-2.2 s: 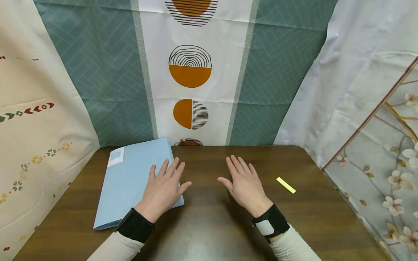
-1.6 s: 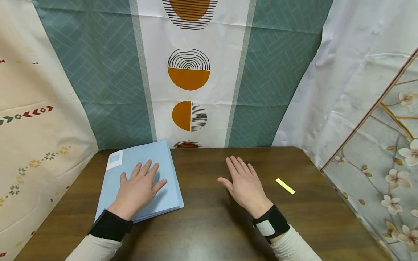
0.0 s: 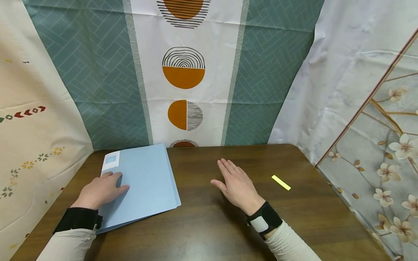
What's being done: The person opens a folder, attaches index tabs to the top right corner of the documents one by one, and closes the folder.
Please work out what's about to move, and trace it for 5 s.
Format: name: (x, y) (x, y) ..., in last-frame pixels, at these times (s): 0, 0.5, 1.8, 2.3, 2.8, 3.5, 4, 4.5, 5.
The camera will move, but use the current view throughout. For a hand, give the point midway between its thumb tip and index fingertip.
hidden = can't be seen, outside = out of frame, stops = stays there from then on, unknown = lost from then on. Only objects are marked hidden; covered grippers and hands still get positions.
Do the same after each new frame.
light blue document folder: (138, 186) (146, 187) (189, 186) (197, 185) (198, 185) (198, 183) stops
left hand: (120, 182) (130, 187) (173, 185) (183, 185) (183, 185) (203, 203) (211, 215) (210, 215) (210, 208)
right hand: (214, 172) (214, 173) (217, 186) (224, 189) (226, 190) (227, 191) (227, 192) (228, 192) (231, 192)

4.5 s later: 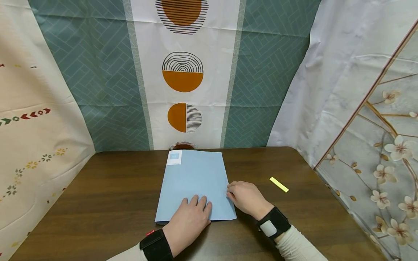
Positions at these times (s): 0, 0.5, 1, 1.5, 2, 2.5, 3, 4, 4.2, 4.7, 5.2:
light blue document folder: (196, 184) (195, 181) (194, 177) (193, 174) (188, 183) (165, 181) (160, 182) (160, 184) (159, 186) stops
left hand: (207, 215) (207, 208) (200, 197) (185, 186) (173, 178) (145, 173) (140, 181) (150, 207) (150, 209) (150, 206) (170, 190)
right hand: (225, 193) (228, 193) (227, 196) (225, 197) (225, 197) (226, 197) (225, 197) (224, 198) (224, 199) (223, 200) (217, 197)

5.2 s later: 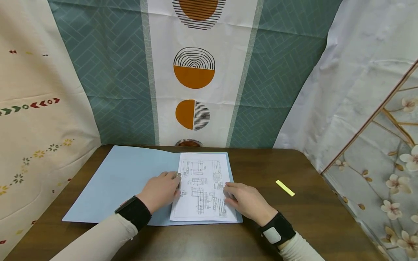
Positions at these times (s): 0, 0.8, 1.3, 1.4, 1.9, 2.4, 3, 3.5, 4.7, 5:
left hand: (176, 188) (185, 191) stops
right hand: (223, 197) (223, 204) (223, 206) (223, 205) (223, 205) (223, 205) (242, 195) (264, 190) (282, 191) (284, 193)

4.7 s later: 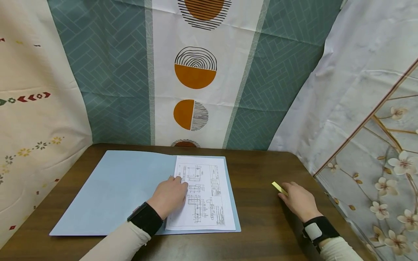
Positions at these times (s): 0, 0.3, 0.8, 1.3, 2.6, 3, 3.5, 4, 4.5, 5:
pad of yellow index tabs: (280, 188) (279, 188) (279, 187) (278, 188) (228, 179) (219, 179) (210, 176) (208, 177) (208, 175) (209, 173)
left hand: (182, 192) (183, 192) (183, 192) (183, 192) (183, 193) (186, 192) (204, 181) (205, 182) (202, 181) (201, 179)
right hand: (279, 192) (281, 194) (282, 193) (282, 192) (230, 179) (220, 178) (212, 175) (208, 176) (210, 174) (209, 177)

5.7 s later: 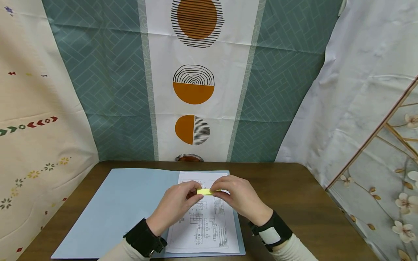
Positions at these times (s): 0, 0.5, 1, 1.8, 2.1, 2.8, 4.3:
pad of yellow index tabs: (207, 191) (208, 193) (209, 194) (209, 196) (210, 197) (209, 198) (211, 202)

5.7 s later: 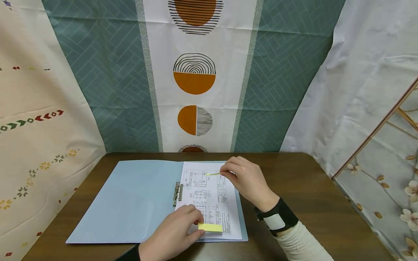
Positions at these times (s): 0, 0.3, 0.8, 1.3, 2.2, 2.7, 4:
pad of yellow index tabs: (210, 228) (210, 242) (209, 252) stops
single yellow index tab: (215, 174) (214, 174) (215, 174) (215, 174) (215, 175) (216, 174) (223, 173)
left hand: (202, 233) (202, 247) (198, 255) (195, 257) (198, 251) (192, 207) (187, 203)

